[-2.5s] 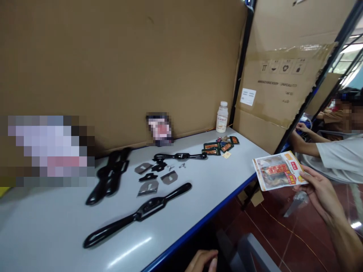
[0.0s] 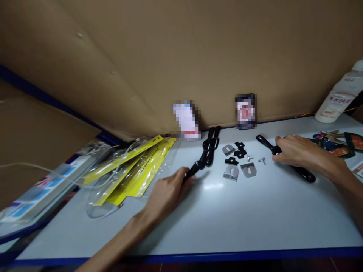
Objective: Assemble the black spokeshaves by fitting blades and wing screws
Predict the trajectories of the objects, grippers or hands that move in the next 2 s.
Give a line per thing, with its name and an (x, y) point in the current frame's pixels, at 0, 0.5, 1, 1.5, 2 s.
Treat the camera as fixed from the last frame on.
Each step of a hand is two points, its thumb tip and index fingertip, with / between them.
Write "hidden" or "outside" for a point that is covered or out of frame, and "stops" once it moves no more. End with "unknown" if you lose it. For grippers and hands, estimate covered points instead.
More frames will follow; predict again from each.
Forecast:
black spokeshave body: (193, 171) (201, 155) (204, 154) (208, 153) (204, 149)
black spokeshave body: (284, 157) (282, 157) (282, 158) (250, 166) (234, 191)
left hand: (193, 176)/(190, 175) (214, 141)/(211, 135) unknown
right hand: (276, 155)/(279, 154) (273, 155)/(273, 152) (272, 157)/(270, 152) (262, 174)/(258, 166) (239, 200)/(240, 187)

